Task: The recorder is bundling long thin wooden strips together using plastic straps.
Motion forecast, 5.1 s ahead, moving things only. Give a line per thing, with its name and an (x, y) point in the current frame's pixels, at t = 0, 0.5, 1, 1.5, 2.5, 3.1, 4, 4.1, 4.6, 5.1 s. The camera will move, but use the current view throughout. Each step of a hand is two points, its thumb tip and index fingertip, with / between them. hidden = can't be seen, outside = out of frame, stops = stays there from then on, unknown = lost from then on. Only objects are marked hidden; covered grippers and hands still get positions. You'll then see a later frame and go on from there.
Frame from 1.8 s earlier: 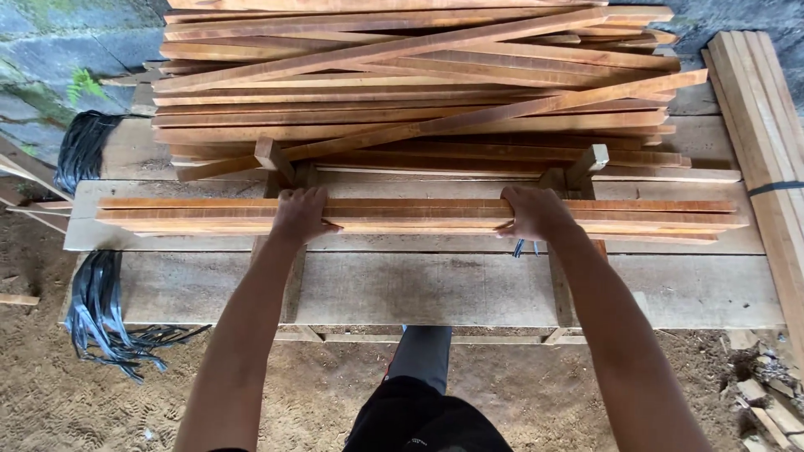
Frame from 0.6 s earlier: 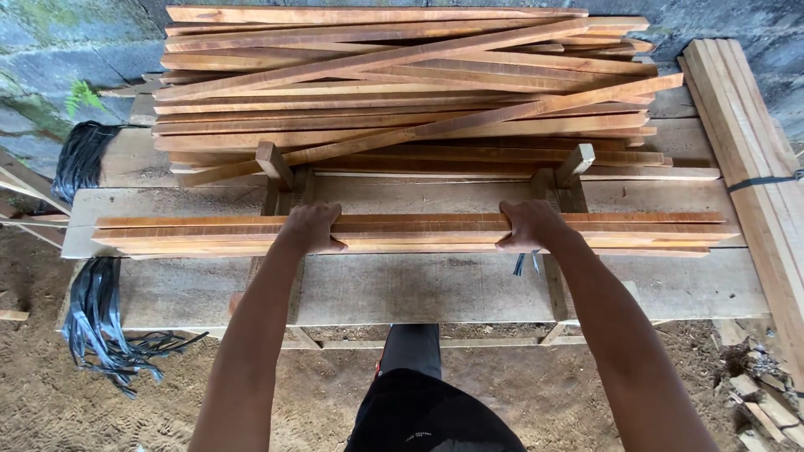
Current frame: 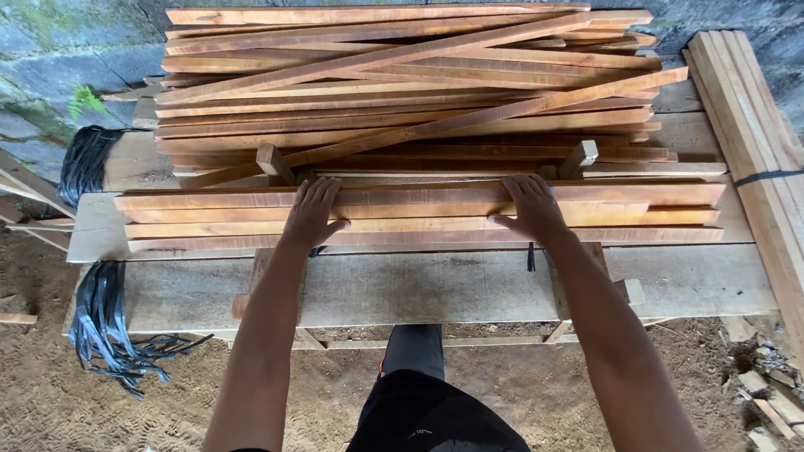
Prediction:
strapped bundle of reddish wooden strips: (421, 213) (423, 214) (425, 219) (426, 214) (423, 222) (422, 218) (423, 218) (426, 218) (425, 213) (433, 199)
left hand: (345, 229)/(340, 184) (369, 220)/(354, 194) (423, 226)/(423, 204) (386, 216)/(386, 196) (386, 190)/(381, 199) (386, 188)/(381, 196) (363, 243)/(376, 203) (360, 245)/(378, 202) (353, 236)/(375, 204) (364, 207)/(365, 177)
right hand: (494, 220)/(503, 180) (471, 215)/(491, 190) (428, 226)/(435, 199) (479, 208)/(491, 187) (468, 190)/(480, 200) (472, 187)/(481, 190) (479, 242)/(474, 197) (482, 242)/(475, 197) (498, 233)/(478, 199) (480, 214)/(489, 178)

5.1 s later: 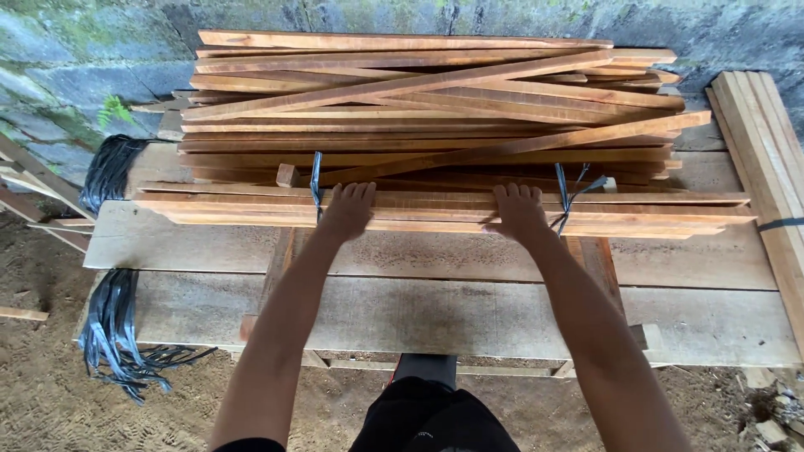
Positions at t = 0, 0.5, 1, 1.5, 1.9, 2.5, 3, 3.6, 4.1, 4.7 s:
strapped bundle of reddish wooden strips: (440, 211) (441, 210) (435, 212) (431, 211) (432, 209) (432, 210) (431, 211) (434, 208) (426, 224) (429, 248)
left hand: (369, 216)/(372, 186) (427, 215)/(422, 193) (414, 221)/(387, 203) (413, 223)/(387, 202) (389, 222)/(366, 200) (383, 222)/(358, 198) (381, 220)/(369, 192) (383, 221)/(366, 191) (381, 238)/(359, 210) (380, 259)/(357, 230)
right hand: (487, 229)/(498, 193) (434, 220)/(443, 198) (451, 222)/(475, 206) (452, 222)/(474, 202) (475, 220)/(498, 201) (477, 222)/(506, 204) (482, 227)/(500, 201) (485, 224)/(502, 198) (483, 240)/(502, 214) (485, 265)/(504, 240)

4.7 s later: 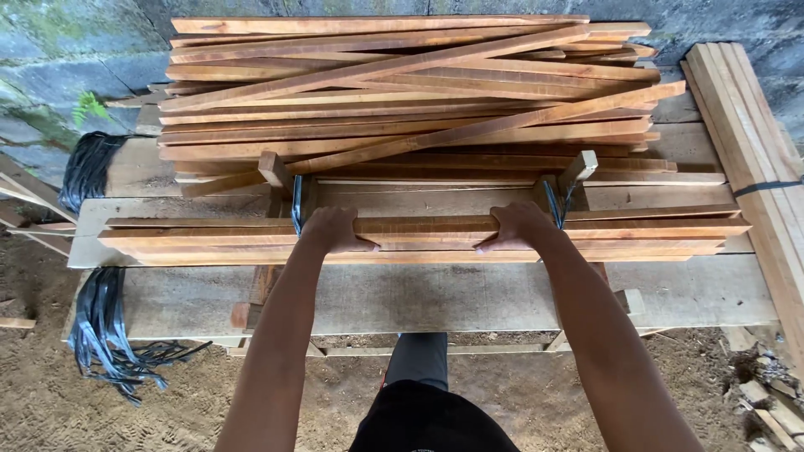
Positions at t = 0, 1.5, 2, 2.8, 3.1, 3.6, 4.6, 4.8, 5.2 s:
strapped bundle of reddish wooden strips: (425, 239) (426, 228) (426, 227) (427, 231) (428, 235) (437, 239) (461, 195) (481, 178) (574, 195)
left hand: (376, 252)/(352, 225) (378, 222)/(365, 195) (378, 221)/(366, 194) (385, 245)/(379, 222) (389, 260)/(393, 272) (370, 245)/(370, 261) (384, 203)/(388, 204) (403, 176)/(403, 176) (487, 171)/(477, 164)
right hand: (481, 253)/(499, 227) (476, 219)/(490, 191) (477, 218)/(489, 190) (476, 224)/(496, 208) (480, 205)/(487, 198) (464, 209)/(491, 226) (549, 195)/(583, 188) (587, 188)/(627, 186) (681, 230)/(731, 236)

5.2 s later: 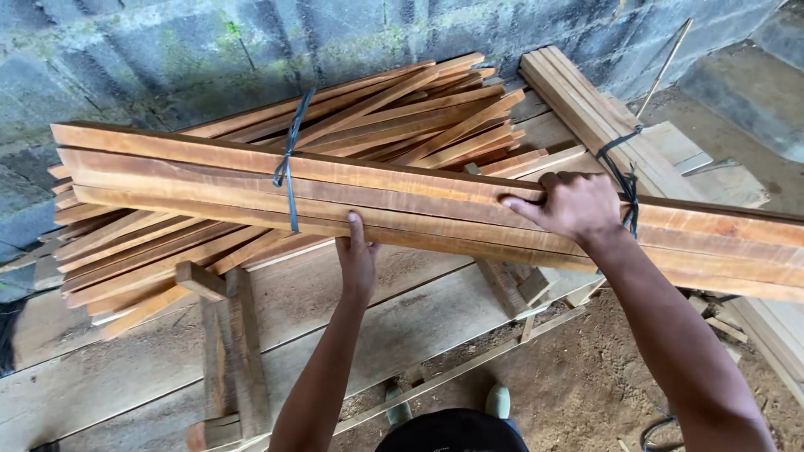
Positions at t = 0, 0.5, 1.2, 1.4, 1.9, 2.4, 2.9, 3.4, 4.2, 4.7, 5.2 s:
strapped bundle of reddish wooden strips: (433, 211) (547, 167) (614, 178) (619, 177) (630, 170) (627, 164) (633, 167) (635, 165) (637, 159) (627, 164) (640, 158)
left hand: (352, 219)/(348, 214) (501, 156)/(469, 162) (546, 148)/(527, 153) (556, 149)/(538, 157) (592, 148)/(573, 164) (600, 147)/(572, 155) (615, 152)/(597, 142) (616, 165)/(590, 164) (625, 161)/(602, 156) (618, 168)/(594, 172) (627, 155)/(607, 158)
right hand: (508, 212)/(548, 201) (582, 151)/(609, 166) (633, 130)/(652, 163) (631, 139)/(657, 159) (650, 146)/(670, 164) (658, 144)/(671, 170) (645, 144)/(656, 148) (617, 171)/(626, 132) (623, 162)/(628, 130) (619, 170)/(619, 139) (624, 166)/(625, 127)

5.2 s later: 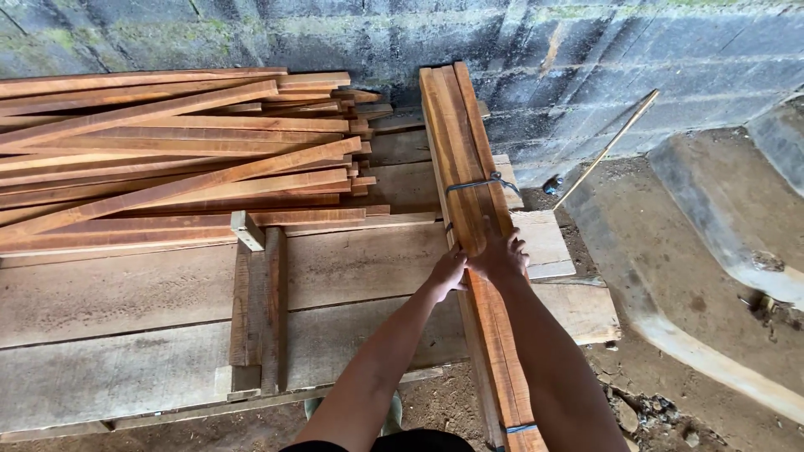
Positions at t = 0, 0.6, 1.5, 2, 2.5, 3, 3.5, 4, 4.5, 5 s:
left hand: (468, 251)/(461, 243) (467, 256)/(468, 259) (344, 251)/(344, 230) (147, 304)/(144, 277) (26, 333)/(18, 305) (26, 313)/(28, 292) (14, 283)/(13, 264) outside outside outside
right hand: (465, 261)/(488, 216) (461, 255)/(485, 216) (413, 239)/(423, 201) (275, 269)/(263, 239) (200, 269)/(178, 240) (194, 224)/(181, 198) (238, 223)/(240, 197) (231, 228)/(261, 192) (226, 235)/(262, 199) (214, 230)/(253, 206)

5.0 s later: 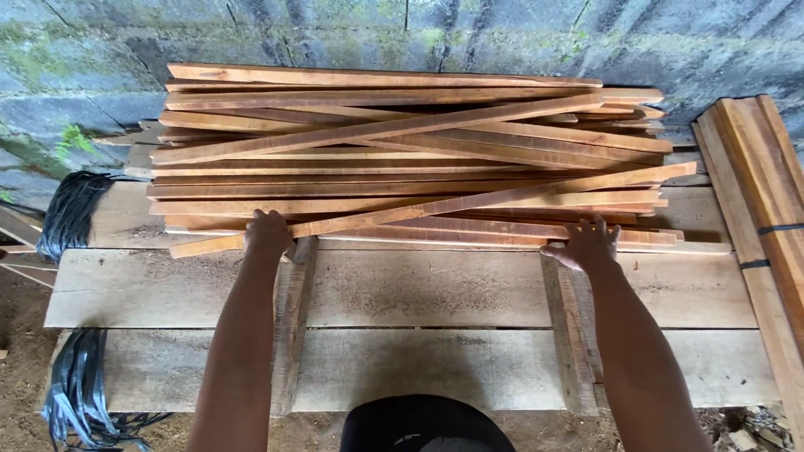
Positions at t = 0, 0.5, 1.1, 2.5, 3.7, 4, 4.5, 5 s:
long orange-brown wooden strip: (437, 207) (437, 207) (437, 206) (429, 229) stops
long pinkish-brown wooden strip: (377, 129) (377, 129) (377, 129) (395, 164) (430, 195) (430, 218) (437, 222) (437, 232)
left hand: (283, 232)/(270, 224) (321, 237)/(316, 221) (368, 224)/(361, 208) (325, 174)/(324, 159) (357, 207)/(343, 176) (349, 216)/(339, 202) (360, 229)/(345, 209) (361, 242)/(345, 217)
right hand: (539, 247)/(564, 225) (522, 226)/(527, 197) (489, 207)/(500, 187) (489, 174)/(496, 154) (537, 215)/(550, 186) (546, 225)/(552, 208) (542, 233)/(553, 211) (536, 240)/(550, 220)

